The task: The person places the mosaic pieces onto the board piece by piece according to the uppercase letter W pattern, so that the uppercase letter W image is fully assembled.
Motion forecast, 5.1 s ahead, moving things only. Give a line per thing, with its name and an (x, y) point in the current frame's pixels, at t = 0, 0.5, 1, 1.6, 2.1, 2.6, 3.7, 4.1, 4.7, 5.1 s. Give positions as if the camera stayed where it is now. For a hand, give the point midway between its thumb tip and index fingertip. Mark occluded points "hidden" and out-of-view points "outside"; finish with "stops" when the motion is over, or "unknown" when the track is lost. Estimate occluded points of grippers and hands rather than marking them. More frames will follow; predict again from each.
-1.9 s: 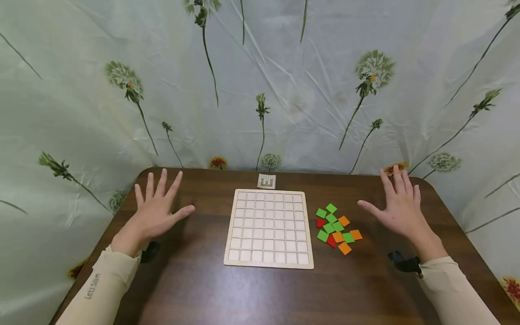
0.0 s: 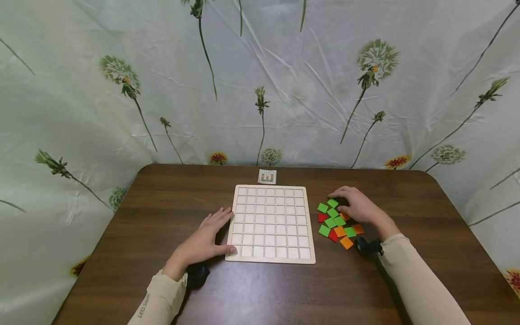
green square mosaic tile: (332, 203) (333, 204) (330, 197) (308, 197) (286, 198) (269, 202) (252, 207) stops
right hand: (332, 204) (332, 204) (329, 199) (307, 199) (283, 200) (265, 204) (248, 209) (247, 210) (247, 210) (258, 206)

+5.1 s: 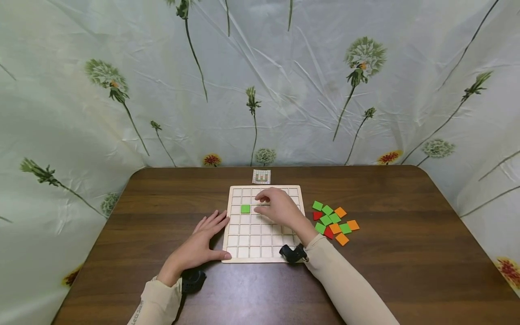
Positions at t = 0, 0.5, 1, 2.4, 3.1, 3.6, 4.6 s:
orange square mosaic tile: (340, 212) (340, 212) (340, 212) (340, 212) (341, 210) (342, 210) (326, 202)
right hand: (252, 206) (271, 204) (297, 206) (339, 212) (340, 213) (341, 213) (327, 205)

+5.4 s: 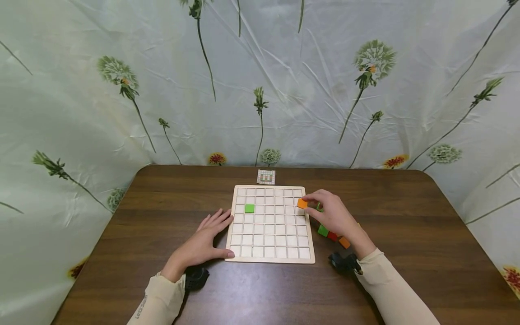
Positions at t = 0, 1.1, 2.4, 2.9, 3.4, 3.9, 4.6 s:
orange square mosaic tile: (302, 204) (266, 210) (249, 218) stops
right hand: (302, 207) (264, 212) (248, 219) (247, 219) (247, 219) (247, 219) (269, 214)

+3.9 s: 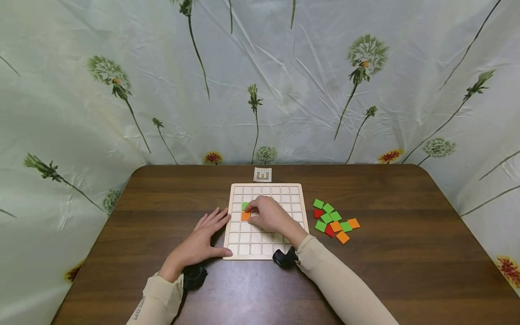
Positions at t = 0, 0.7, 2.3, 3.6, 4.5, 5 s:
green square mosaic tile: (318, 203) (318, 203) (318, 203) (316, 198) (296, 204) (279, 209)
right hand: (244, 218) (265, 212) (318, 202) (315, 200) (294, 205) (277, 211)

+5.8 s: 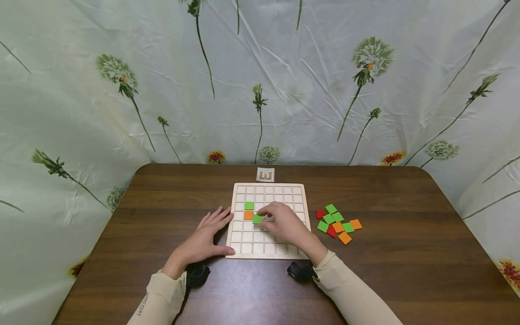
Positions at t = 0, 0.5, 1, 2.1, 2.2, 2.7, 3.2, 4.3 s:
green square mosaic tile: (258, 219) (249, 225) stops
right hand: (255, 221) (247, 226) (246, 226) (248, 226) (251, 225) (276, 217) (304, 213) (312, 212)

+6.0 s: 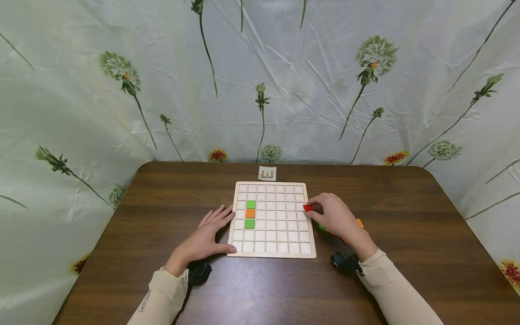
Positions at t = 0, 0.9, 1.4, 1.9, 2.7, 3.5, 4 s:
red quarter-circle mosaic tile: (308, 208) (265, 222) (253, 229) (250, 233) stops
right hand: (305, 211) (262, 226) (250, 233) (247, 237) (247, 235) (248, 233) (262, 219)

